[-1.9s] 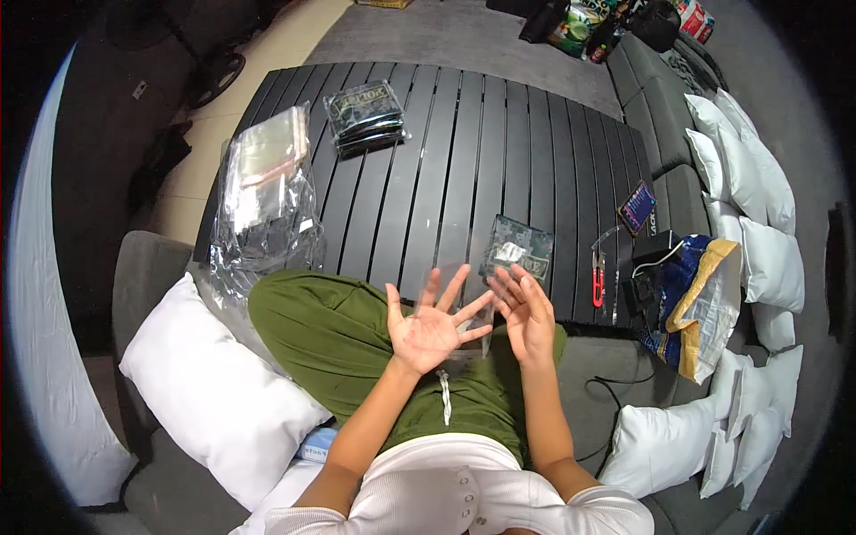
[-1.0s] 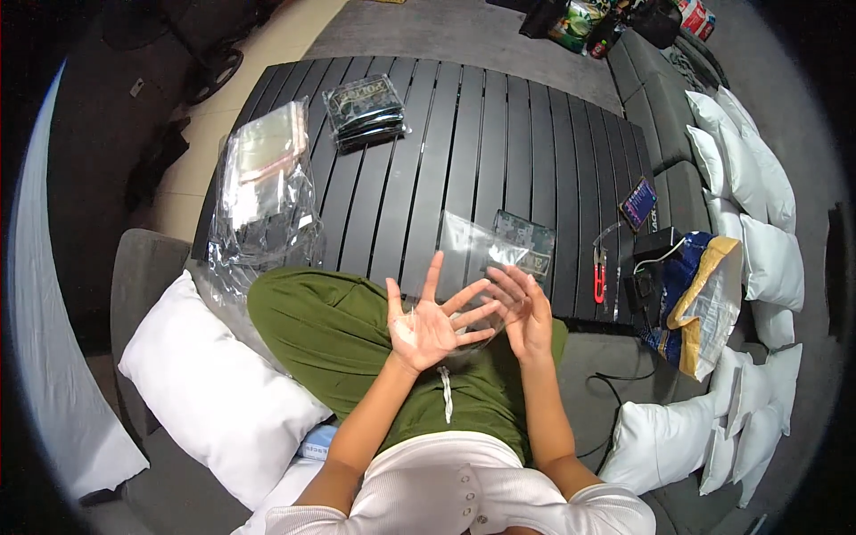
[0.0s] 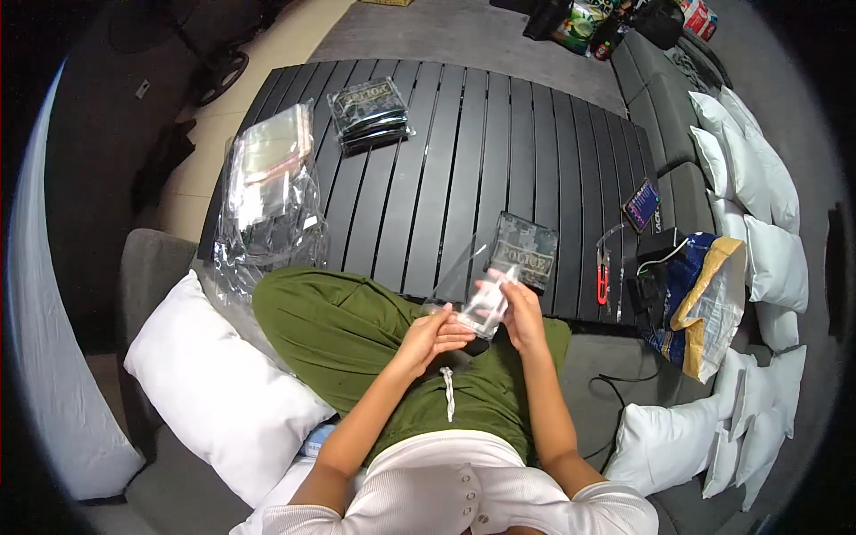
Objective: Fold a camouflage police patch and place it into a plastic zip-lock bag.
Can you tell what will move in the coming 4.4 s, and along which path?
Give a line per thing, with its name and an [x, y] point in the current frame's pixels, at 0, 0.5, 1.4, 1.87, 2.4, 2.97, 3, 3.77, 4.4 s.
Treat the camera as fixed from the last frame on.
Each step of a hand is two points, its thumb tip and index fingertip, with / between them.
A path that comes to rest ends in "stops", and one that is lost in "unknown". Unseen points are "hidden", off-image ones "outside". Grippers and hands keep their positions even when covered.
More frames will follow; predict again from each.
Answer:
clear plastic bag: [477, 284] [484, 276] [501, 286] [471, 317] [431, 283] [413, 281] stops
red thread snips: [603, 280] [603, 280] [603, 280] [603, 280] [599, 285] [597, 299] [586, 304] [472, 324] [476, 323]
left hand: [446, 307]/[459, 321] [455, 305]/[466, 316] [489, 350]/[488, 325] [446, 309]/[452, 296] [384, 280]/[383, 273] [360, 266]/[361, 256] [359, 265]/[360, 255] [365, 266]/[364, 257] [366, 268]/[366, 257]
right hand: [507, 280]/[491, 272] [531, 322]/[476, 323] [518, 316]/[503, 294] [513, 329]/[501, 316] [599, 299]/[608, 283] [624, 294]/[613, 285] [617, 293]/[603, 284] [496, 317]/[489, 312] [497, 316]/[490, 312]

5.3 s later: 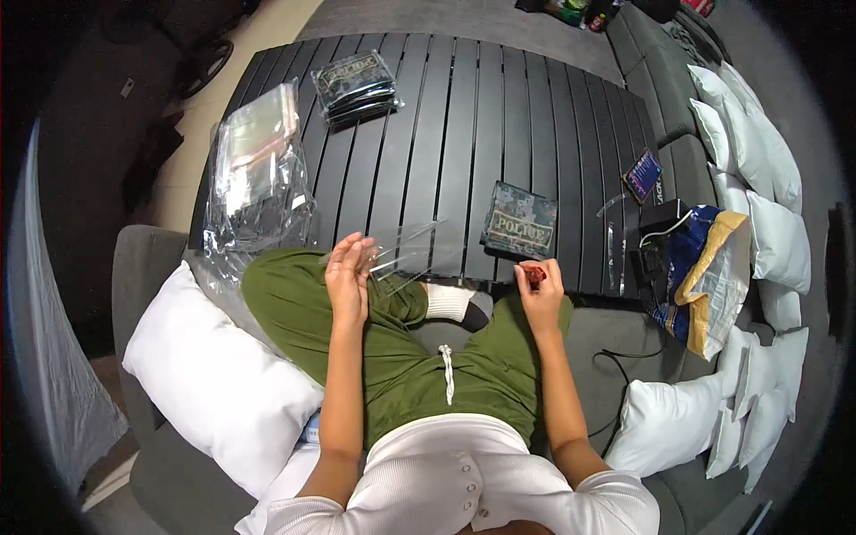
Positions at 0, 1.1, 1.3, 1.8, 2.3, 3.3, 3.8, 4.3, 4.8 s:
red thread snips: [532, 274] [537, 260] [535, 262] [536, 263] [542, 266] [544, 266] [544, 263] [544, 267] [585, 269]
right hand: [522, 268]/[527, 265] [520, 259]/[520, 261] [516, 261]/[517, 263] [519, 261]/[518, 265] [522, 260]/[520, 264] [525, 262]/[524, 266] [526, 259]/[526, 263] [525, 261]/[525, 263] [569, 260]/[567, 263]

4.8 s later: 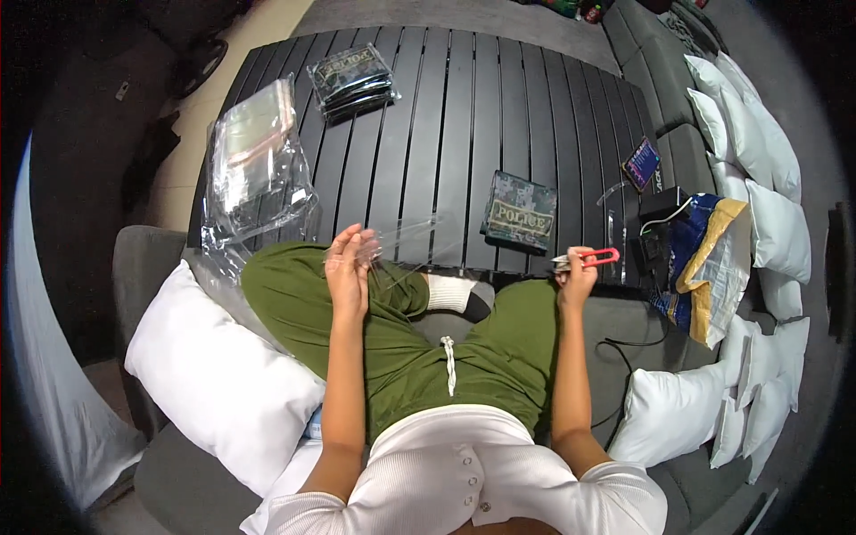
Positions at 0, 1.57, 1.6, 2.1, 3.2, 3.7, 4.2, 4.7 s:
clear plastic bag: [404, 247] [469, 289] [471, 284] [459, 274] [491, 259] [507, 267] [490, 253] [431, 228]
left hand: [355, 238]/[355, 226] [448, 311]/[452, 298] [443, 304]/[446, 291] [433, 280]/[435, 281] [492, 304]/[501, 270] [519, 318]/[532, 288] [522, 325]/[532, 300] [462, 272]/[467, 256]
right hand: [572, 249]/[571, 252] [457, 340]/[474, 277] [459, 337]/[477, 272] [470, 283]/[475, 253] [525, 286]/[491, 263] [581, 283]/[525, 235] [555, 257]/[514, 223] [501, 246]/[451, 235]

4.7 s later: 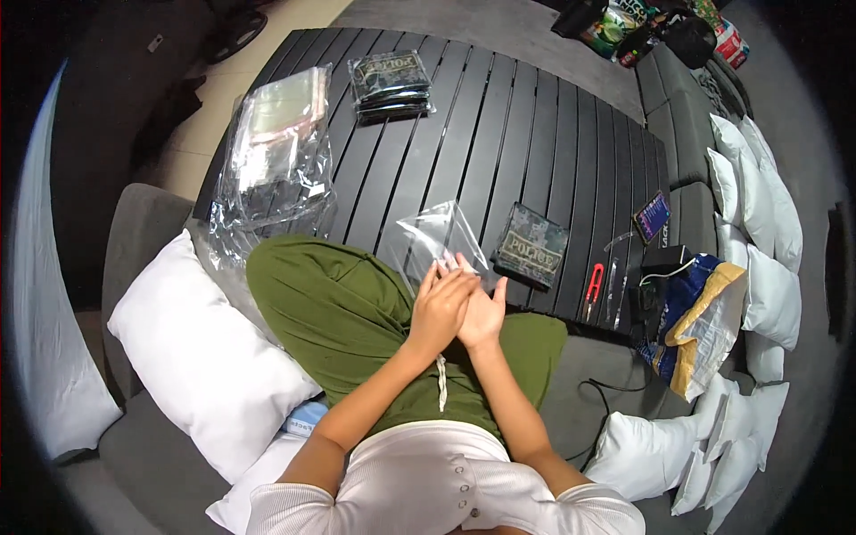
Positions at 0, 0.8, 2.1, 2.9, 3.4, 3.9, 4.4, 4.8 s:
clear plastic bag: [443, 249] [435, 230] stops
camouflage police patch: [531, 246] [531, 246] [531, 246] [531, 246] [530, 245] [535, 275] [511, 295] [506, 292]
left hand: [465, 296]/[472, 282] [489, 277]/[494, 253] [494, 267]/[496, 257] [499, 266]/[494, 257] [509, 249]/[495, 228] [511, 277]/[511, 273] [491, 307]/[496, 291] [489, 304]/[493, 292]
right hand: [504, 276]/[459, 258] [539, 294]/[532, 289] [535, 290]/[542, 281] [535, 288]/[541, 286] [540, 263]/[553, 263] [545, 289]/[546, 275] [535, 315]/[544, 299] [540, 316]/[541, 315]

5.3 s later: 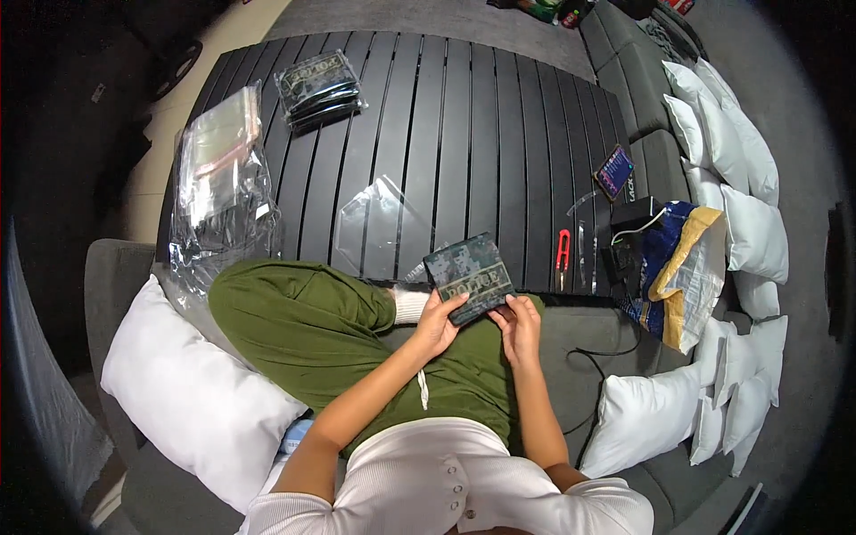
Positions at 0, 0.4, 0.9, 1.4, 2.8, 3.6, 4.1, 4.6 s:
clear plastic bag: [383, 229] [383, 229] [383, 229] [383, 229] [395, 242] [403, 247] stops
camouflage police patch: [469, 278] [469, 279] [475, 282] [476, 286] [488, 306] [461, 329] [455, 328] [460, 318]
left hand: [462, 295]/[459, 279] [464, 306]/[460, 279] [466, 316]/[467, 284] [463, 320]/[471, 286] [414, 275]/[415, 263] [415, 284]/[419, 266] [413, 282]/[414, 266] [417, 285]/[418, 273]
right hand: [512, 297]/[515, 302] [508, 303]/[513, 300] [498, 300]/[490, 286] [505, 292]/[492, 282] [521, 303]/[499, 289] [487, 314]/[467, 314] [482, 313]/[463, 312] [488, 304]/[466, 301]

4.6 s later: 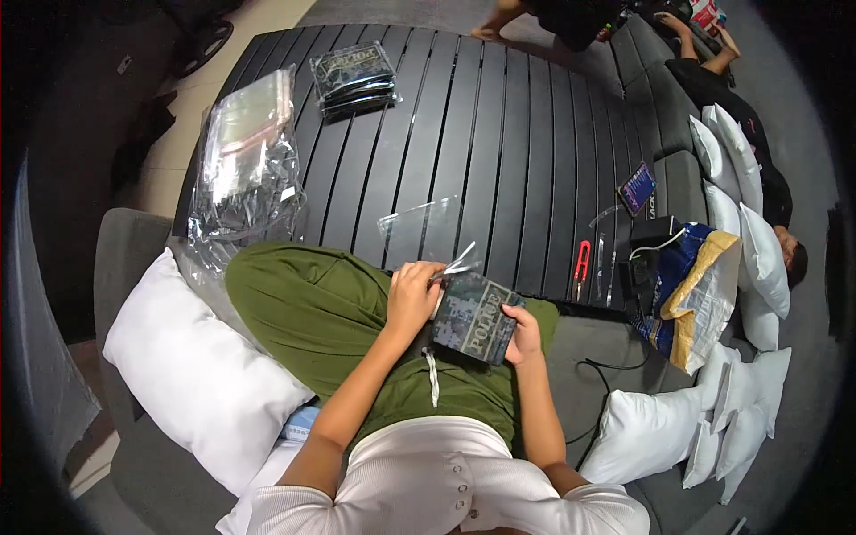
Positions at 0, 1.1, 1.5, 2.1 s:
camouflage police patch: [477, 318] [475, 300] [473, 296] [474, 289]
left hand: [437, 282]/[440, 269] [430, 290]/[443, 273] [428, 295]/[444, 275] [447, 296]/[453, 272]
right hand: [505, 307]/[484, 302] [507, 302]/[483, 292] [505, 301]/[482, 286] [505, 301]/[482, 281]

